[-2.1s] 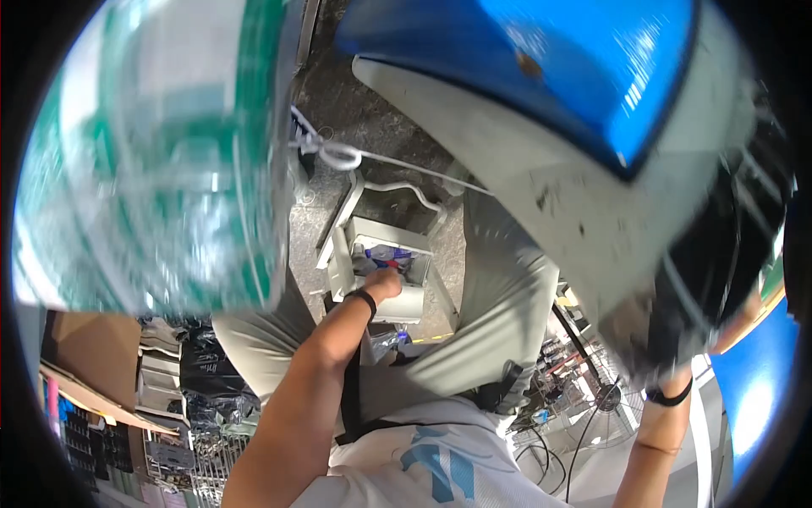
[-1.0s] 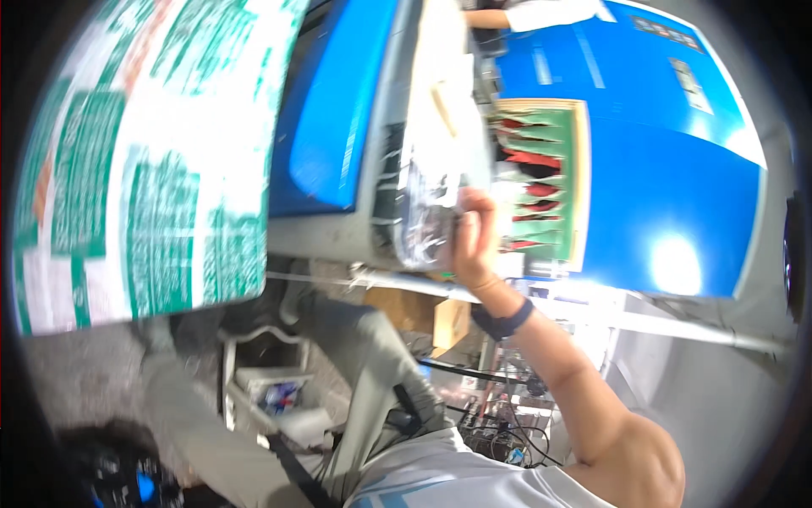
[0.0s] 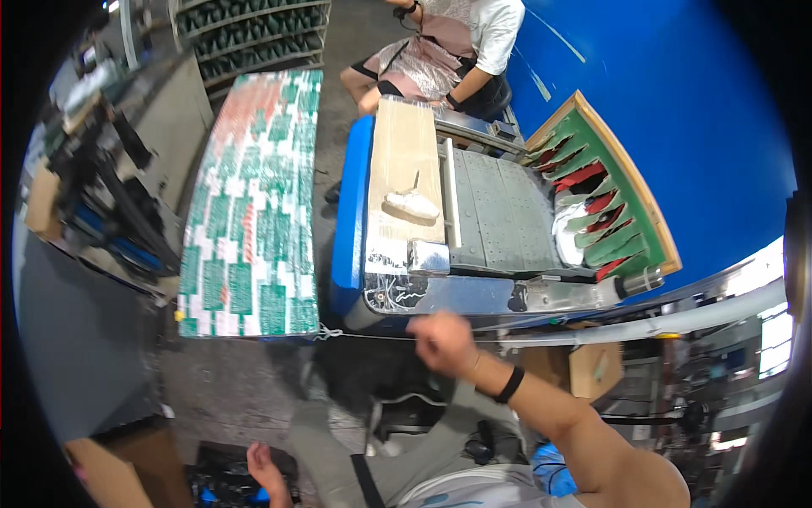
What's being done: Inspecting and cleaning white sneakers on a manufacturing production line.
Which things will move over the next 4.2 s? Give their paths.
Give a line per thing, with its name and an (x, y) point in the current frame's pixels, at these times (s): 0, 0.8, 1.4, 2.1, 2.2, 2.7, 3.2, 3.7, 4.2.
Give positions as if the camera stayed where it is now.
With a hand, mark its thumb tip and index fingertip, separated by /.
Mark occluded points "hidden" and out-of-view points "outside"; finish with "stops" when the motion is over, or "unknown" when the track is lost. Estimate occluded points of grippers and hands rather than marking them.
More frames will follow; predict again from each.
table covered in green and white tape: (256, 190) (256, 190) (256, 190) (256, 190) (252, 184) (276, 189) (277, 183) (249, 183) (274, 189)
left hand: (262, 451)/(260, 445) (295, 253)/(274, 225) (289, 253)/(268, 225) (219, 305)/(216, 303) (220, 302)/(215, 303) (238, 312)/(219, 324) (234, 311)/(219, 323) (228, 298)/(226, 302) (232, 355)/(247, 360)
right hand: (419, 340)/(411, 329) (392, 459)/(387, 469) (361, 396)/(360, 405) (302, 318)/(319, 314) (293, 312)/(324, 286) (306, 313)/(318, 311) (304, 322)/(314, 318) (669, 320)/(685, 238) unknown

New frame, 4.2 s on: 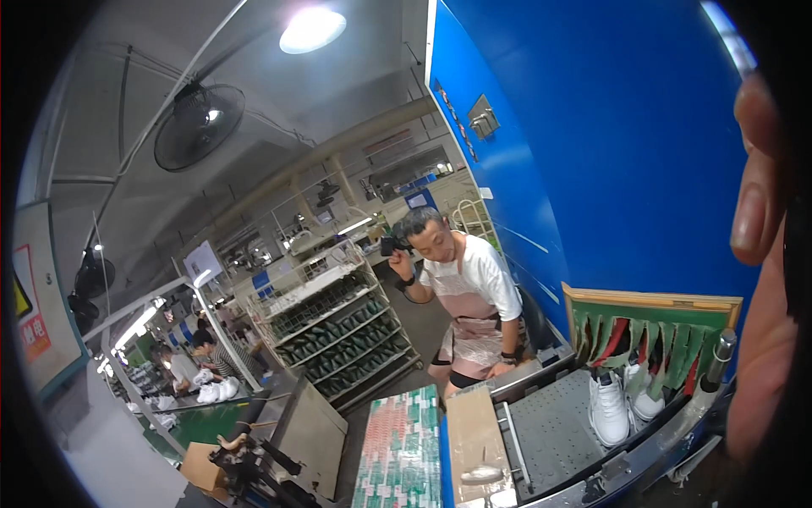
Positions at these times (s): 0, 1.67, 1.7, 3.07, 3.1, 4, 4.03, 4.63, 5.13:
table covered in green and white tape: (400, 464) (384, 458) (383, 458) (389, 470) (389, 466) (386, 463) stops
right hand: (665, 440)/(697, 213) outside/(410, 358) outside/(402, 358) (501, 395)/(466, 342) (496, 401)/(463, 347) (434, 467)/(439, 403) (458, 478)/(462, 416) outside outside

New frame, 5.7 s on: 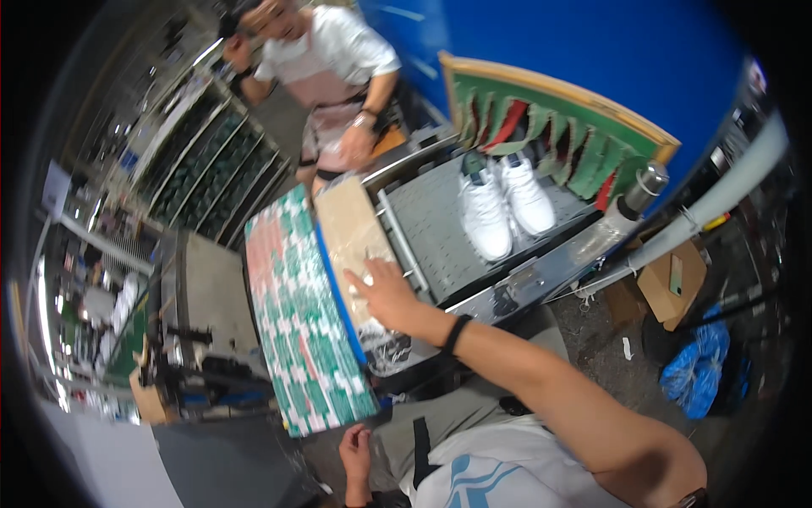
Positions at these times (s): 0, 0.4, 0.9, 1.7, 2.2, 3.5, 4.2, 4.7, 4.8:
awl with tape-wrapped handle: (372, 276) (459, 273) (550, 256) (550, 256) (547, 249) (412, 359) (398, 386) (422, 369) (437, 372)
white sneaker: (483, 210) (483, 210) (485, 214) (413, 226) (378, 344) (374, 367) (396, 342) (377, 343) (378, 342)
left hand: (365, 429)/(365, 424) (396, 337)/(396, 329) (491, 217)/(471, 214) (396, 235)/(408, 230) (398, 349)/(360, 341) (325, 315)/(351, 323) (365, 332)/(341, 294) (367, 354)/(346, 325) (395, 380)/(396, 366)
right hand: (373, 297)/(356, 276) (452, 280)/(454, 259) (541, 261)/(550, 245) (542, 261)/(550, 245) (541, 253)/(549, 238) (400, 371)/(408, 323) (406, 387)/(364, 345) (425, 327)/(396, 359) (440, 329)/(407, 366)

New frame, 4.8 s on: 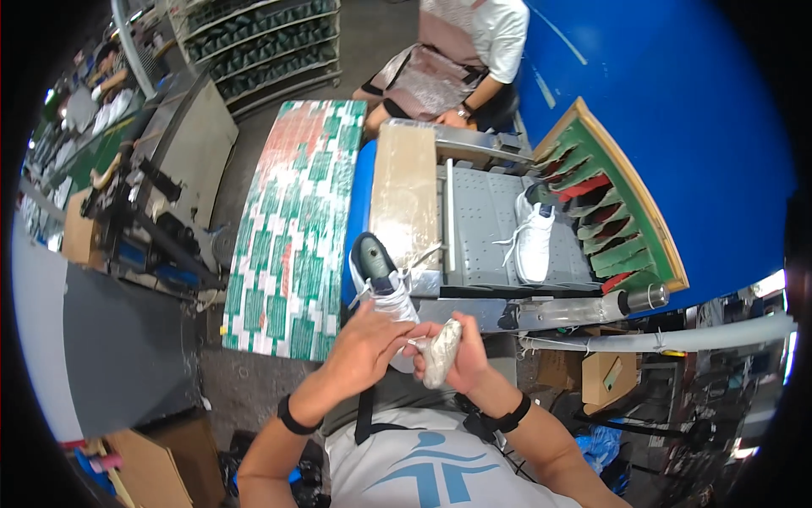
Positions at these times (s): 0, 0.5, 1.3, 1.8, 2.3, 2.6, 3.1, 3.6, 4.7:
awl with tape-wrapped handle: (441, 352) (410, 388) (404, 340) (402, 321) (431, 323) (490, 348) (435, 327) (405, 350) (463, 316)
white sneaker: (384, 292) (384, 292) (392, 300) (392, 298) (391, 303) (386, 308) (392, 304) (387, 296) (348, 296)
left hand: (400, 342)/(408, 328) (388, 353)/(385, 365) (396, 255)/(382, 219) (396, 261)/(378, 222) (408, 260)/(364, 220) (389, 269)/(357, 225) (407, 263)/(374, 221) (408, 265)/(368, 226) (351, 289)/(334, 271)
right hand: (455, 312)/(411, 332) (408, 402)/(399, 357) (393, 349)/(392, 292) (380, 329)/(385, 301) (413, 334)/(421, 282) (476, 359)/(480, 305) (416, 336)/(423, 286) (394, 362)/(396, 304) (449, 321)/(473, 278)

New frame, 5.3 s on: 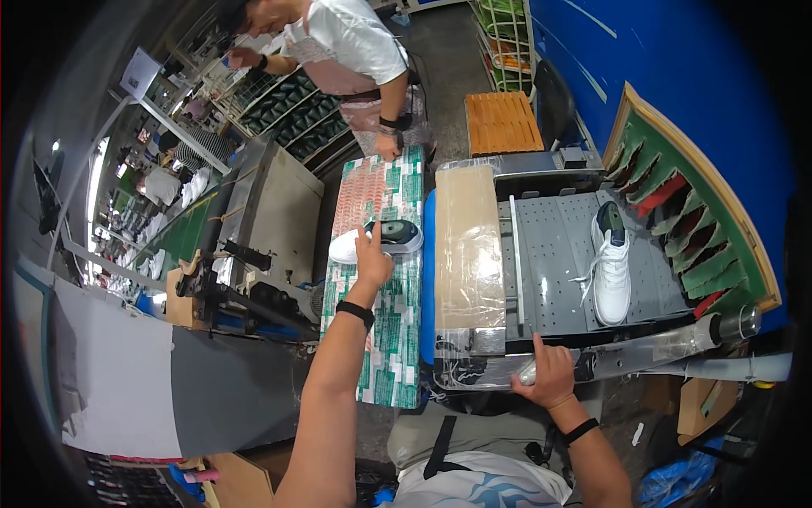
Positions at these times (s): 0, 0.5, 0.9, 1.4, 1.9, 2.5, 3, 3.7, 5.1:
awl with tape-wrapped handle: (528, 375) (521, 374) (522, 373) (523, 372) (528, 364) (465, 427) (460, 395) (487, 408) (457, 423)
white sneaker: (610, 267) (610, 267) (612, 269) (480, 288) (441, 367) (431, 381) (439, 370) (442, 375) (449, 369)
left hand: (384, 257)/(375, 223) (617, 266)/(578, 234) (620, 257)/(592, 238) (477, 272)/(457, 253) (444, 361)/(425, 338) (390, 324)/(399, 275) (444, 348)/(446, 304) (447, 344)/(441, 305) (445, 341)/(444, 303)
right hand: (516, 374)/(539, 333) (506, 375)/(526, 337) (506, 384)/(524, 352) (513, 371)/(531, 332) (515, 364)/(535, 324) (459, 425)/(446, 380) (436, 406)/(443, 360) (481, 410)/(475, 362) (447, 424)/(446, 374)

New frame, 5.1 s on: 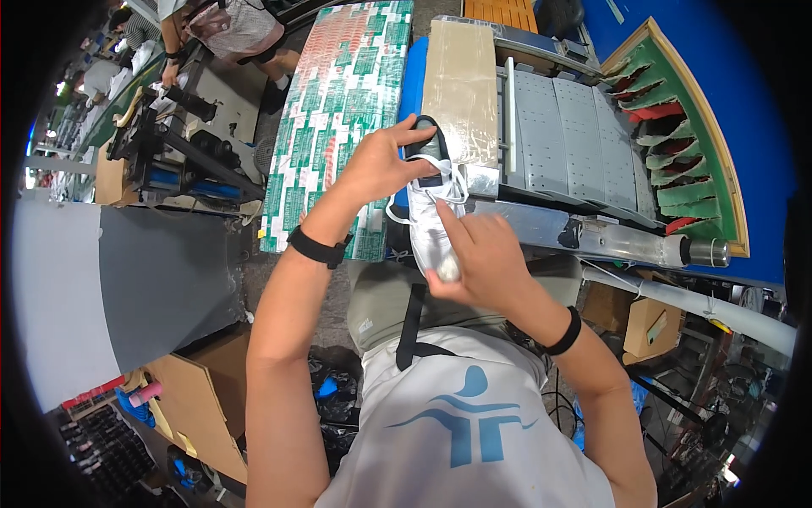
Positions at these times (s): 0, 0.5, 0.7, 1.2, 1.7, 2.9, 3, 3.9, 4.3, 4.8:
awl with tape-wrapped handle: (449, 269) (466, 269) (450, 265) (423, 259) (492, 237) (505, 237) (503, 234) (506, 232) (513, 226) (507, 232)
white sneaker: (433, 206) (433, 205) (433, 199) (435, 194) (438, 193) (154, 49) stops
left hand: (430, 173)/(431, 132) (435, 174)/(434, 134) (432, 176)/(431, 133) (431, 174)/(430, 132) (439, 212)/(411, 181) (700, 364)/(713, 329) (704, 426)/(709, 362) (455, 207)/(456, 178) (377, 214)/(356, 192) (372, 218)/(352, 194)
right hand: (433, 273)/(441, 201) (443, 281)/(449, 212) (432, 270)/(437, 203) (404, 275)/(415, 212) (474, 247)/(479, 198) (496, 238)/(511, 222) (494, 235)/(509, 219) (495, 233)/(509, 219) stops

